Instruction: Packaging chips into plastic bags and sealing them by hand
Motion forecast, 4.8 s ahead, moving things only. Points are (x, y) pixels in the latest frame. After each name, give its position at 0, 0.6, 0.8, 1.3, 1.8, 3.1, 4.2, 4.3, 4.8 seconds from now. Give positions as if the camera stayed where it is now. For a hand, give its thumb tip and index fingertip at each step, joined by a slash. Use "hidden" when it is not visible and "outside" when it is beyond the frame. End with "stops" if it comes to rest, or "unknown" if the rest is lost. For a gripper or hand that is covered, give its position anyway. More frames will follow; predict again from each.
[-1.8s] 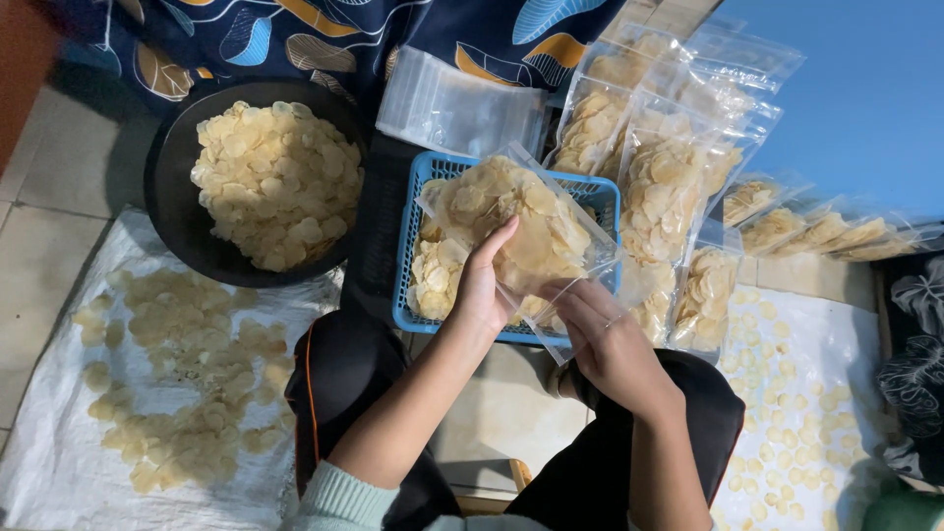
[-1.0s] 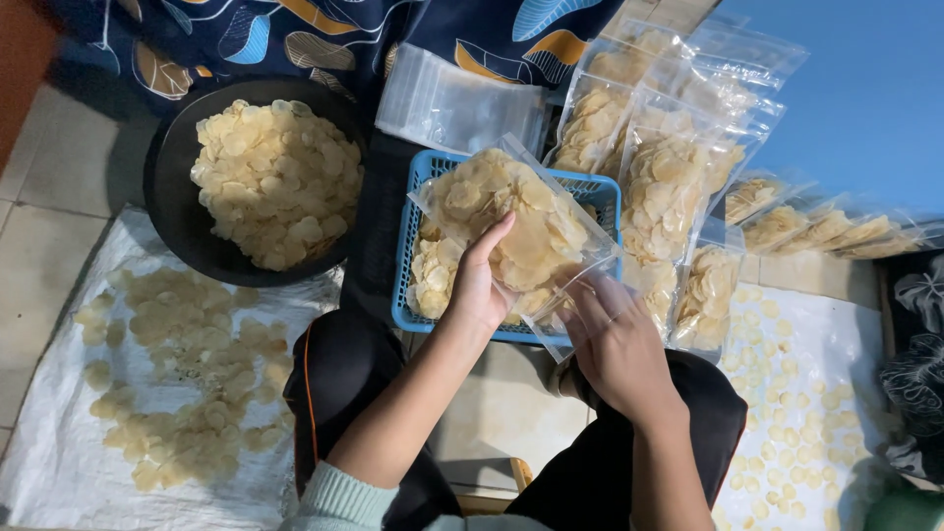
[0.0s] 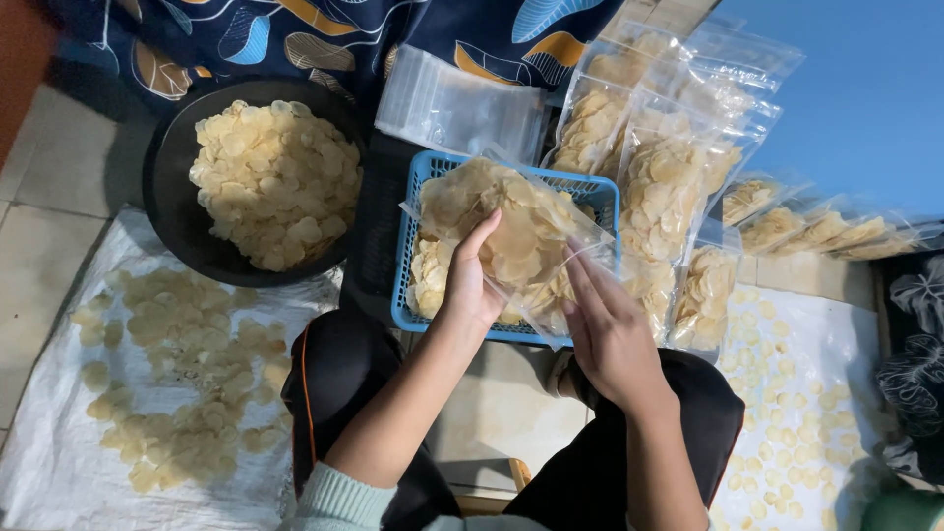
clear zip bag of chips: (510, 236) (505, 233) (476, 217) (468, 211) (467, 208) (506, 233) (478, 215) (466, 208) (473, 210)
left hand: (500, 212)/(505, 215) (486, 208)/(491, 209) (443, 187)/(451, 187) (428, 184)/(434, 183) (424, 184)/(431, 185) (499, 210)/(506, 214) (450, 186)/(456, 185) (434, 182)/(442, 179) (434, 182)/(444, 180)
right hand: (568, 299)/(562, 250) (567, 300)/(556, 267) (610, 273)/(594, 274) (525, 303)/(519, 272) (511, 301)/(514, 286) (540, 288)/(544, 260) (597, 272)/(580, 266) (602, 257)/(587, 252) (540, 277)/(542, 263)

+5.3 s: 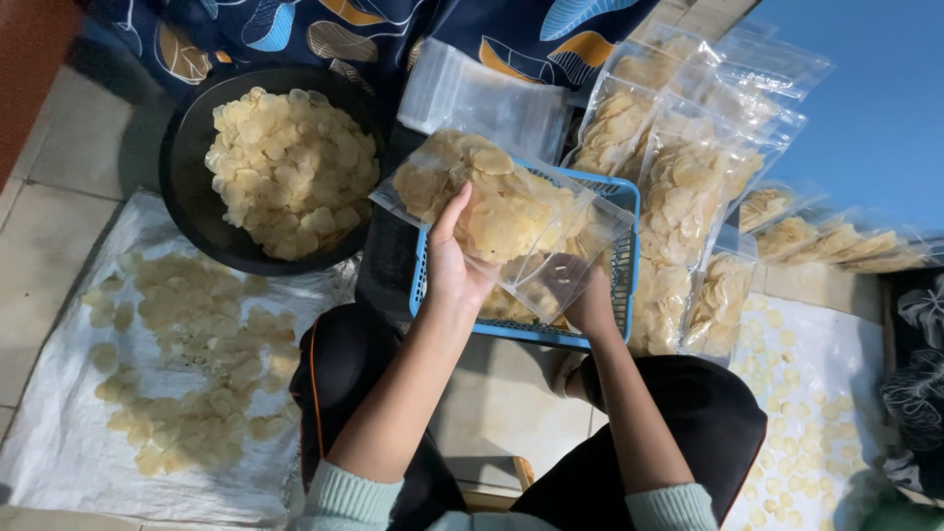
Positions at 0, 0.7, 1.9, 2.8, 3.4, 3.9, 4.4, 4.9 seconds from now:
clear zip bag of chips: (500, 215) (498, 214) (527, 241) (526, 238) (530, 242) (532, 241) (526, 239) (520, 234)
small handful of chips: hidden (647, 259) (589, 278) hidden hidden hidden hidden hidden
left hand: (468, 183)/(471, 181) (470, 187)/(475, 184) (506, 210)/(513, 214) (509, 206)/(517, 207) (510, 214)/(517, 216) (513, 216)/(519, 219) (504, 209)/(512, 211) (499, 206)/(506, 206)
right hand: (542, 278)/(544, 266) (646, 273)/(656, 275) (615, 296)/(607, 273) (583, 322)/(573, 276) (601, 304)/(593, 273) (587, 303)/(584, 276) (588, 305)/(594, 301) (577, 329)/(570, 278)

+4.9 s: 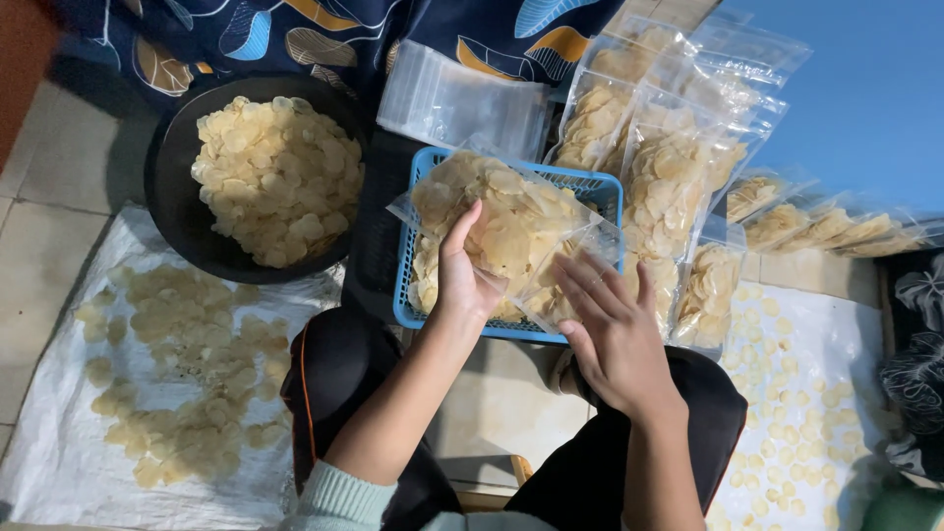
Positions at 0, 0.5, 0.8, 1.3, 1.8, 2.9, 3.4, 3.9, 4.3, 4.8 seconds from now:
left hand: (479, 201)/(488, 201) (483, 205)/(494, 206) (489, 204)/(501, 206) (484, 205)/(494, 206) (492, 209)/(504, 211) (488, 204)/(498, 208) (472, 196)/(490, 197) (440, 195)/(494, 194) (503, 216)/(517, 224) (459, 194)/(477, 195)
right hand: (558, 320)/(551, 270) (545, 345)/(536, 283) (556, 342)/(557, 262) (546, 339)/(543, 287) (555, 334)/(546, 264) (544, 352)/(563, 247) (598, 298)/(583, 271) (546, 310)/(545, 251) (548, 300)/(535, 250) (544, 361)/(538, 280)

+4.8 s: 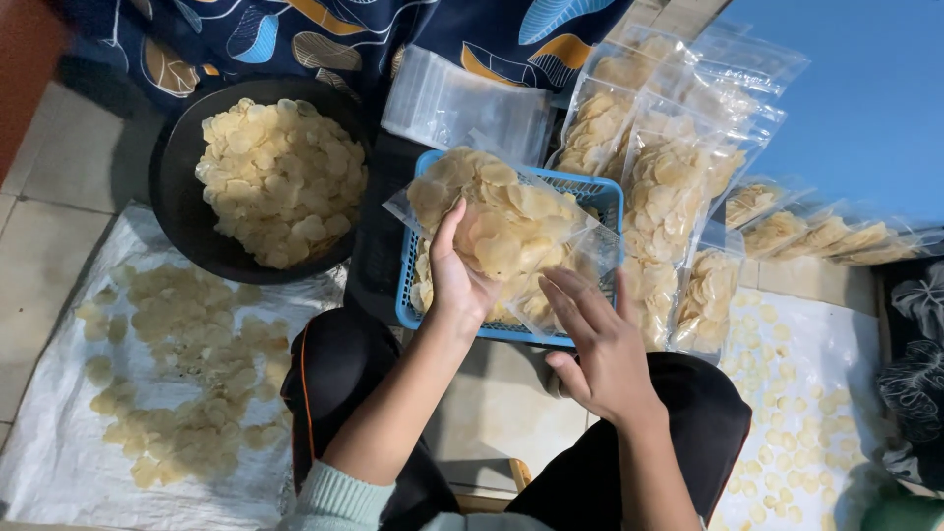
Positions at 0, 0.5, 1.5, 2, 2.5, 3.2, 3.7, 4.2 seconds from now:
clear zip bag of chips: (501, 230) (505, 230) (503, 226) (495, 221) (480, 210) (482, 210) (478, 211) (496, 220)
left hand: (462, 196)/(479, 198) (477, 202)/(492, 204) (481, 200)/(492, 201) (449, 187)/(463, 187) (420, 181)/(442, 180) (422, 185)/(444, 181) (418, 183)/(441, 180) (446, 195)/(465, 190)
right hand: (545, 362)/(540, 282) (533, 357)/(541, 256) (510, 362)/(531, 256) (521, 358)/(541, 275) (513, 304)/(520, 294) (477, 284)/(486, 274) (504, 297)/(506, 278) (571, 284)/(568, 276)

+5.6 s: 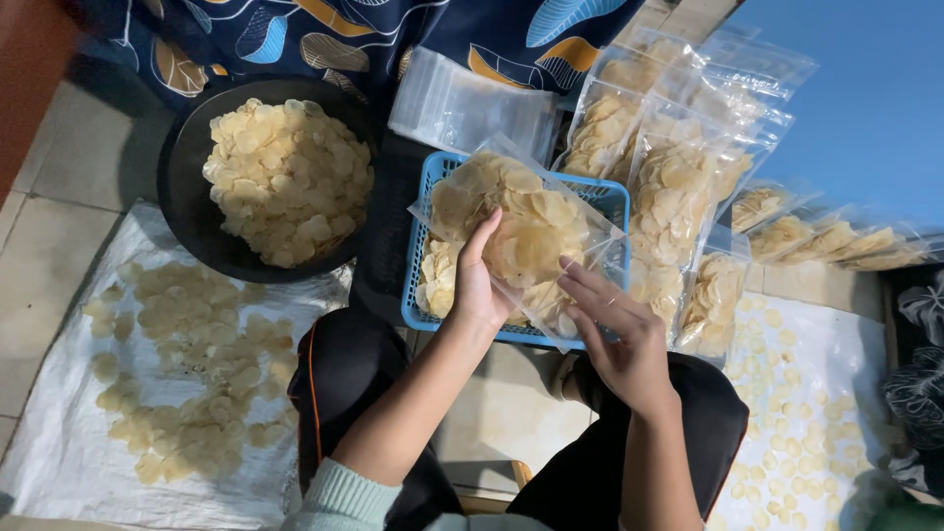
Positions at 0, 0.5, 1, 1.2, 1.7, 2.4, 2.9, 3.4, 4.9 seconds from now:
clear zip bag of chips: (518, 233) (521, 233) (478, 206) (473, 203) (483, 206) (519, 232) stops
left hand: (499, 208)/(513, 212) (519, 220)/(524, 221) (445, 174)/(454, 175) (438, 173)/(449, 171) (442, 177)/(452, 175) (512, 215)/(517, 216) (515, 218)/(519, 218) (516, 220)/(523, 222) (498, 208)/(506, 213)
right hand: (566, 308)/(556, 283) (560, 312)/(544, 259) (590, 304)/(576, 285) (556, 283)/(555, 270) (527, 289)/(536, 276) (562, 290)/(563, 277) (569, 302)/(559, 249) (570, 306)/(547, 251) (578, 297)/(556, 261)

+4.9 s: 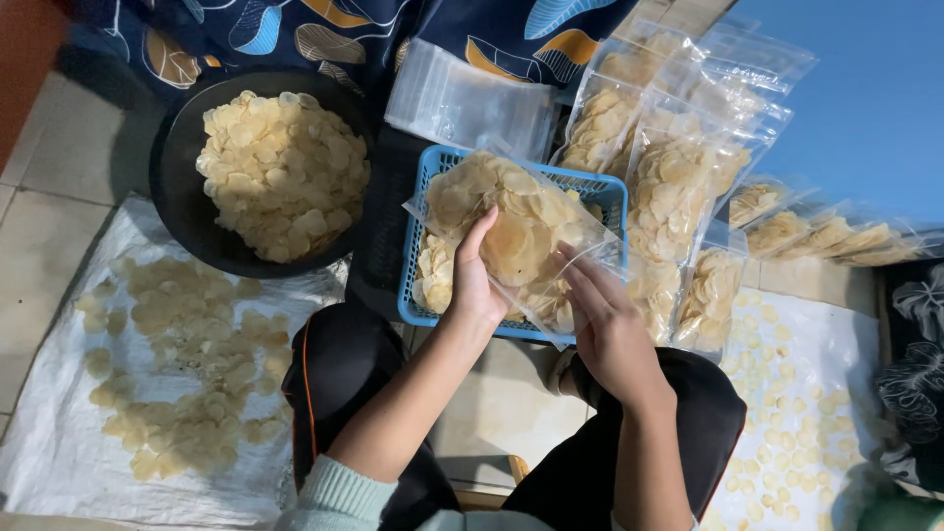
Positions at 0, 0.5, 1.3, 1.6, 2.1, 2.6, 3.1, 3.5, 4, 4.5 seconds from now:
clear zip bag of chips: (516, 230) (514, 229) (515, 233) (514, 227) (520, 229) (522, 232) (507, 223) (506, 220) (513, 229) (538, 254)
left hand: (497, 203)/(505, 208) (498, 210)/(505, 213) (499, 211)/(507, 212) (491, 199)/(500, 203) (503, 205)/(512, 210) (512, 215)/(517, 216) (489, 202)/(497, 203) (480, 204)/(502, 195) (487, 200)/(497, 204) (510, 210)/(520, 215)
right hand: (579, 294)/(556, 257) (572, 301)/(555, 257) (563, 307)/(543, 247) (553, 323)/(555, 320) (552, 316)/(553, 280) (544, 302)/(557, 300) (606, 304)/(600, 300) (541, 343)/(549, 276) (549, 324)/(555, 260) (589, 303)/(700, 244)

